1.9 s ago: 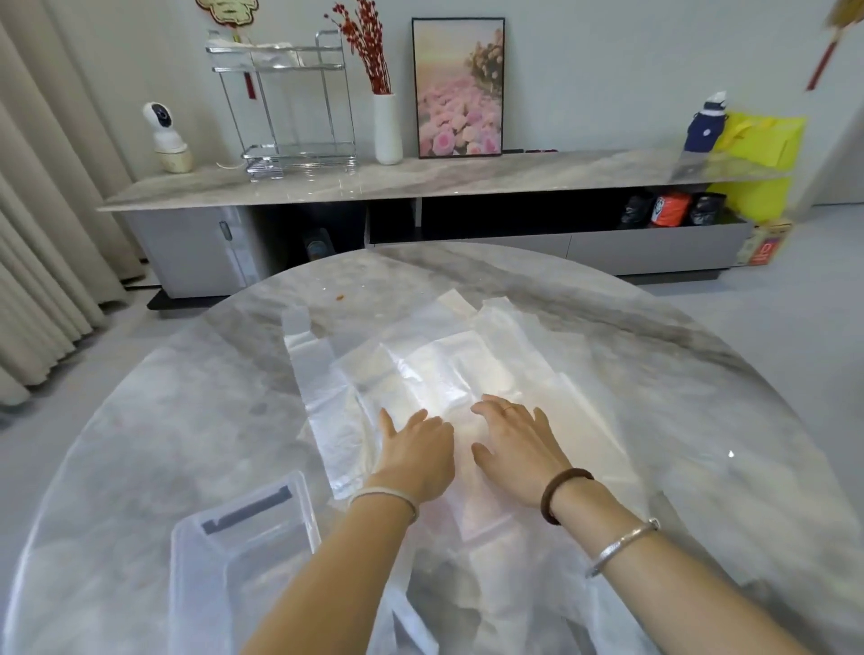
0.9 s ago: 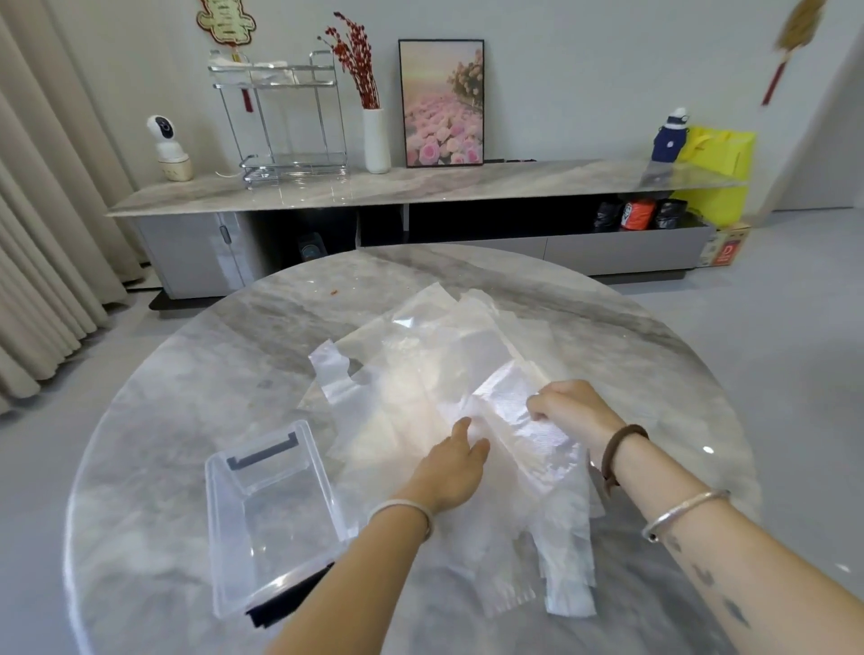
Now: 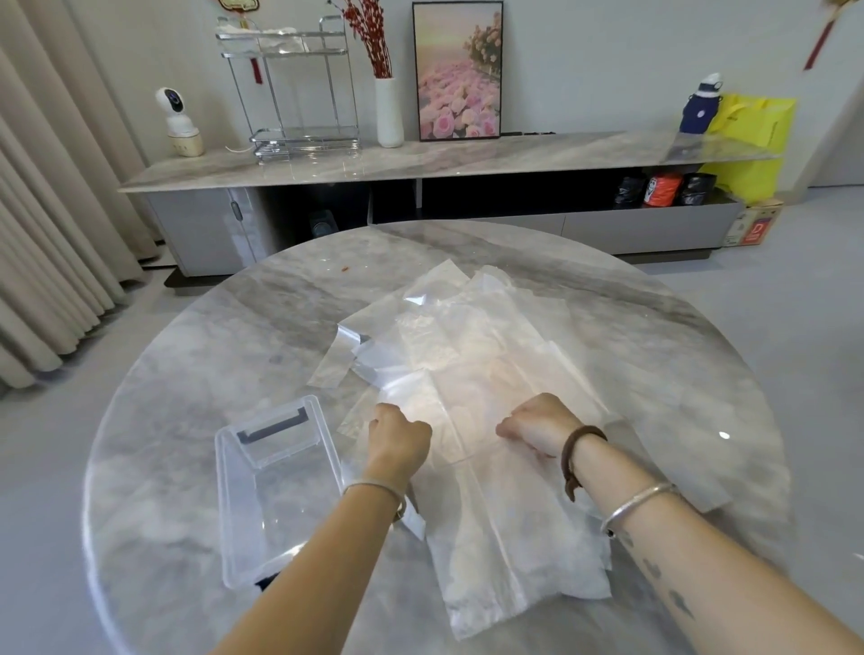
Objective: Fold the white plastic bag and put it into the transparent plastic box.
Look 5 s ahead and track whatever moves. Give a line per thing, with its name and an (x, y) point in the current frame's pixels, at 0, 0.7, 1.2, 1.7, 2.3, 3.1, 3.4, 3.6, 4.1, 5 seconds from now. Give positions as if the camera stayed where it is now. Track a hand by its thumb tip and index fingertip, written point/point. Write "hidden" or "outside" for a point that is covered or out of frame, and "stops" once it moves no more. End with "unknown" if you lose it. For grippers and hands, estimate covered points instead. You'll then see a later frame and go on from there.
white plastic bag: (479, 466) (499, 453) (491, 440) (498, 459) (497, 461) (469, 456) (466, 448) (454, 418) (478, 404) (465, 425)
left hand: (417, 428)/(390, 407) (440, 423)/(434, 422) (434, 432)/(443, 410) (419, 410)/(435, 392) (431, 383)/(439, 392) (443, 371)/(468, 397) (445, 415)/(438, 401) (440, 393)/(433, 378) (442, 408)/(483, 363) (423, 340)/(467, 370)
right hand: (500, 435)/(518, 433) (533, 409)/(523, 402) (532, 416)/(513, 380) (537, 410)/(527, 396) (526, 410)/(520, 393) (456, 417)/(457, 421) (481, 400)/(488, 392) (473, 438)/(477, 414) (492, 392)/(480, 386) (461, 390)/(445, 385)

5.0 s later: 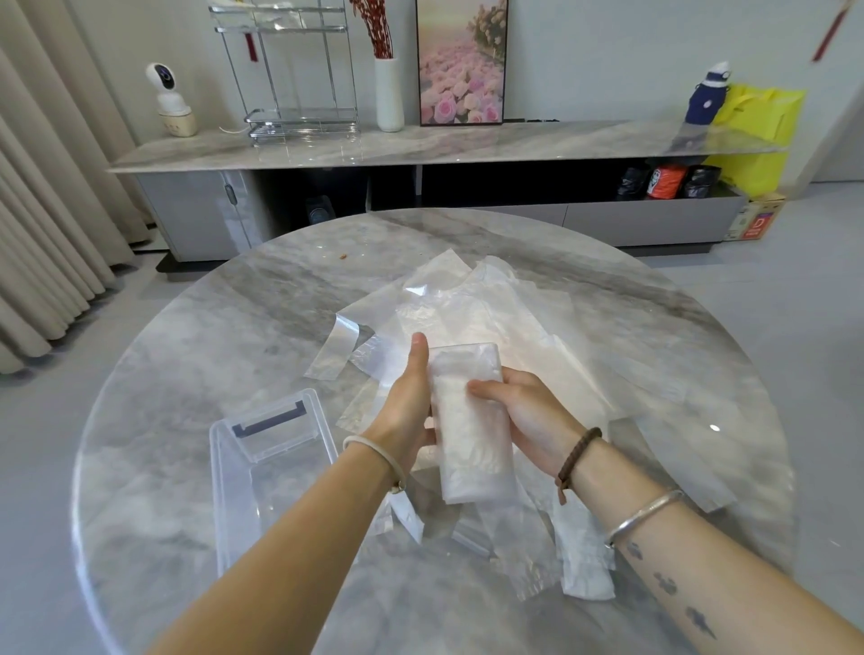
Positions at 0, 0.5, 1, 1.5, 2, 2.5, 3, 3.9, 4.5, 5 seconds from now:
white plastic bag: (470, 423) (448, 419) (294, 438) (243, 485) (233, 512) (265, 466) stops
white plastic bag: hidden hidden (467, 401) (467, 401) (467, 401) (467, 401) (482, 440) (466, 485) (514, 446) (507, 438)
left hand: (426, 333)/(472, 365) (433, 362)/(428, 365) (297, 382)/(299, 372) (246, 428)/(256, 406) (240, 424)/(253, 385) (307, 376)/(314, 349) (434, 428)/(453, 377) (390, 418)/(421, 404) (461, 396)/(428, 378) (449, 446)/(417, 419)
right hand: (465, 386)/(448, 380) (450, 384)/(444, 384) (324, 403)/(316, 392) (298, 405)/(301, 367) (297, 462)/(308, 473) (334, 397)/(305, 400) (482, 411)/(499, 392) (468, 371)/(443, 418) (508, 367)/(510, 394) (521, 412)/(539, 387)

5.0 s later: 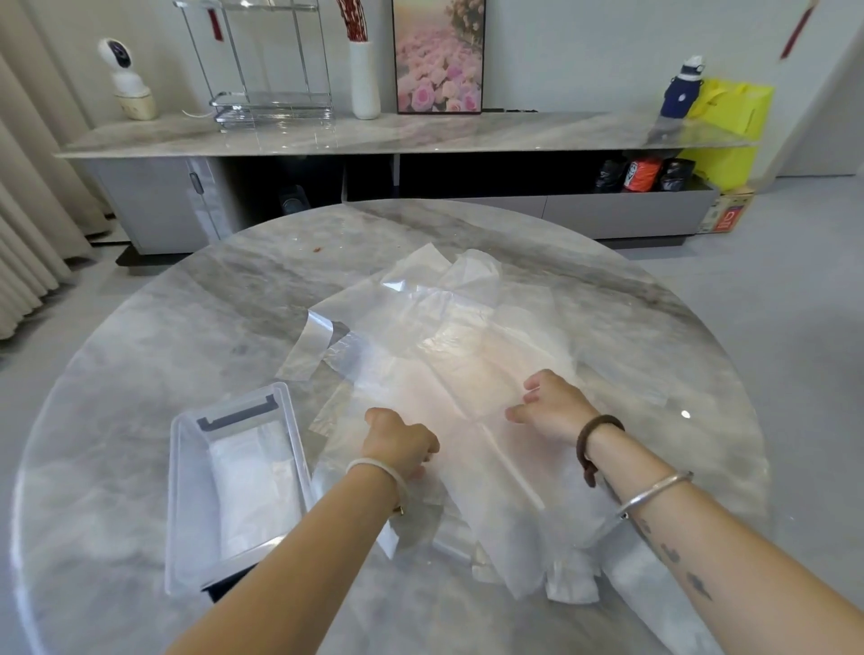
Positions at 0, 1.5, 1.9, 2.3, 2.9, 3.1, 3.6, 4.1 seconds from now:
white plastic bag: (489, 439) (458, 422) (471, 400) (415, 369) (425, 375) (433, 378) (454, 399) (439, 427)
left hand: (428, 449)/(395, 421) (380, 346)/(385, 348) (439, 390)/(446, 374) (394, 352)/(396, 354) (376, 383)/(390, 368) (385, 390)/(402, 376) (402, 320)/(423, 340) (442, 404)/(472, 389)
right hand: (503, 411)/(520, 384) (505, 342)/(507, 341) (523, 310)/(527, 316) (453, 391)/(447, 381) (463, 385)/(464, 358) (468, 371)/(468, 357) (464, 369)/(482, 367) (447, 357)/(456, 347)

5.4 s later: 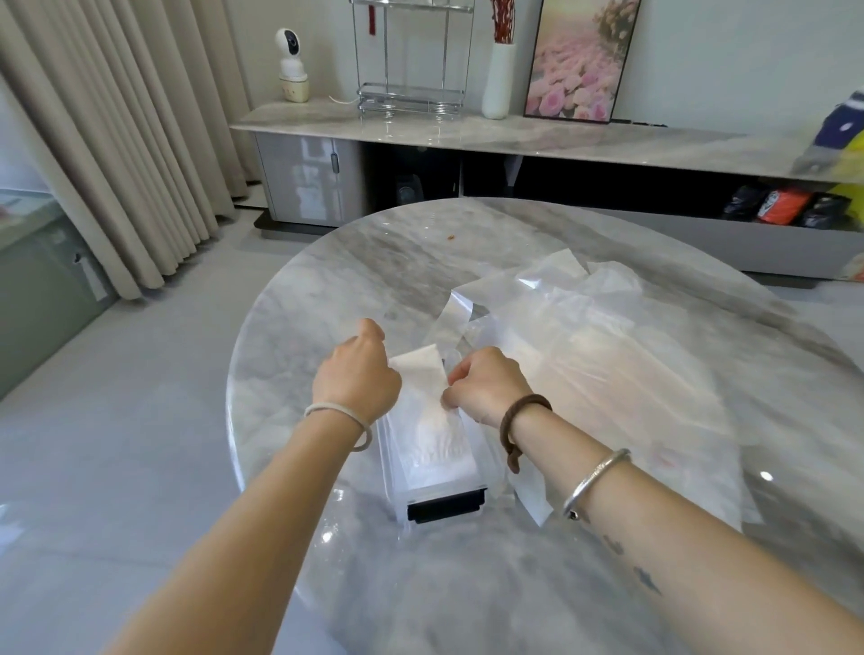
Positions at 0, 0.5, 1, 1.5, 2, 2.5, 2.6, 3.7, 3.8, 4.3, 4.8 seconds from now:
white plastic bag: (429, 416) (430, 441) (431, 448) (419, 430) (406, 413) stops
white plastic bag: (607, 385) (607, 385) (607, 385) (607, 385) (607, 385) (618, 398) (629, 397) (640, 410) (641, 412) (659, 435) (661, 426)
transparent plastic box: (432, 443) (432, 443) (439, 439) (417, 427) (410, 415) stops
left hand: (371, 364)/(374, 333) (389, 379)/(419, 378) (403, 399)/(424, 396) (381, 393)/(384, 400) (503, 367)/(509, 360) (540, 401)/(553, 358) (546, 408)/(561, 355) (634, 448)/(607, 387) (641, 476)/(611, 395) (619, 516)/(597, 398) (610, 490)/(597, 405)
right hand: (449, 398)/(445, 395) (460, 398)/(459, 413) (451, 410)/(443, 422) (446, 385)/(414, 386) (564, 395)/(580, 361) (591, 402)/(587, 406) (593, 403)/(590, 407) (694, 403)/(730, 400) (713, 404)/(746, 402) (741, 373)/(757, 365) (736, 365)/(742, 353)

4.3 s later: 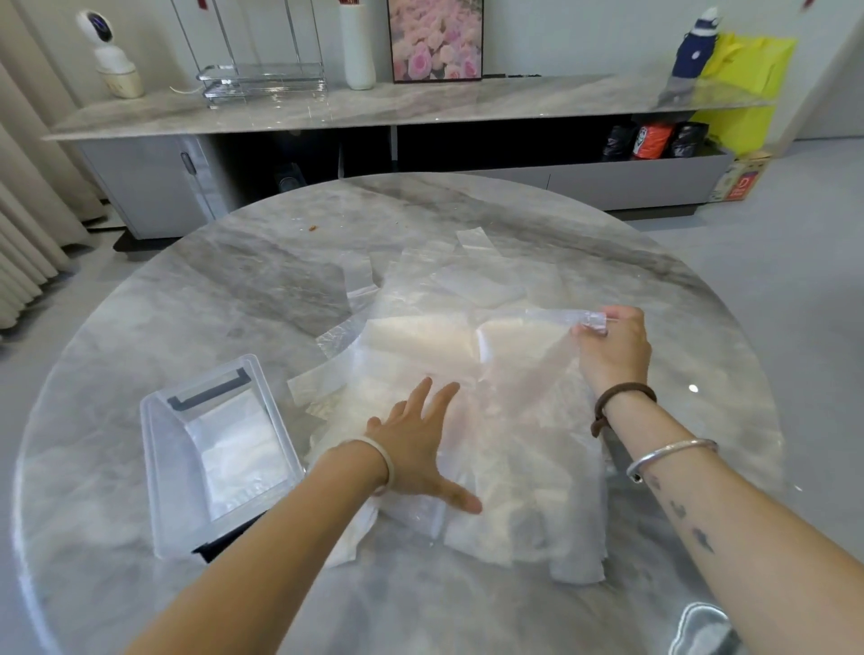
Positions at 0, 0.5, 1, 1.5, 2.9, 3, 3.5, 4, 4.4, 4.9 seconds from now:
white plastic bag: (486, 419) (489, 407) (487, 397) (495, 429) (460, 435) (459, 432) (465, 421) (471, 425) (441, 406) (425, 394)
left hand: (477, 505)/(456, 379) (468, 479)/(456, 387) (485, 438)/(473, 395) (480, 408)/(456, 360) (429, 455)/(446, 411) (416, 448)/(435, 414) (404, 390)/(396, 413) (419, 373)/(431, 384) (385, 343)/(387, 317) (375, 315)/(373, 320)
right hand: (588, 323)/(605, 310) (585, 315)/(591, 301) (561, 319)/(554, 300) (553, 362)/(551, 355) (454, 376)/(471, 382) (462, 379)/(478, 380) (490, 326)/(492, 324) (496, 305)/(496, 303) (508, 308)/(506, 297) (477, 320)/(486, 321)

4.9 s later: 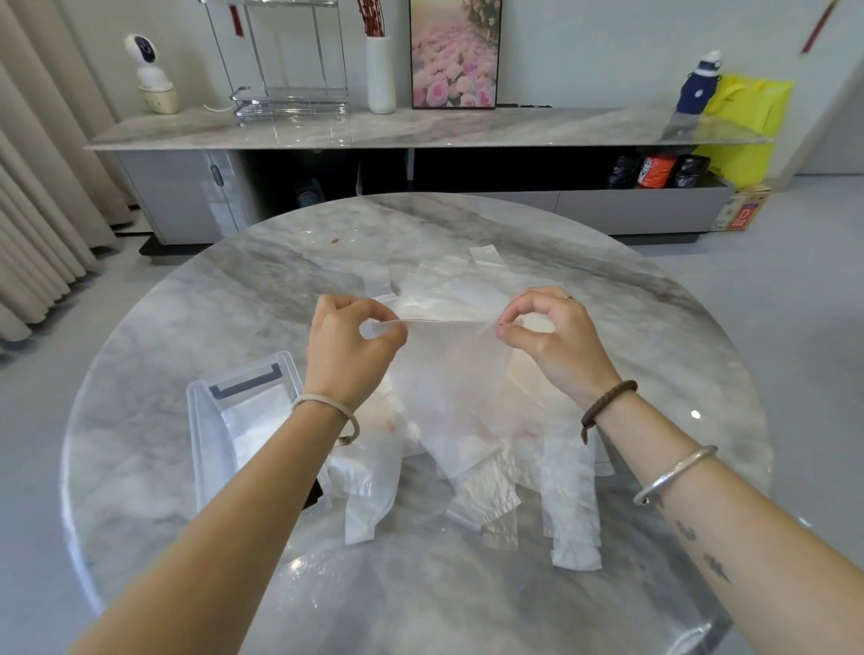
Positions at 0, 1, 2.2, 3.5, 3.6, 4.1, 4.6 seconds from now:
white plastic bag: (452, 381) (454, 375) (450, 375) (414, 380) (391, 371) (265, 399) (260, 442)
left hand: (402, 318)/(400, 322) (421, 349)/(399, 324) (398, 342)/(403, 338) (392, 346)/(398, 341) (367, 337)/(366, 334) (209, 357)/(210, 324) (212, 388)/(230, 358)
right hand: (492, 326)/(502, 326) (492, 348)/(507, 317) (482, 337)/(487, 332) (420, 382)/(414, 369) (418, 386)/(412, 369) (290, 393)/(279, 375) (287, 441)/(301, 457)

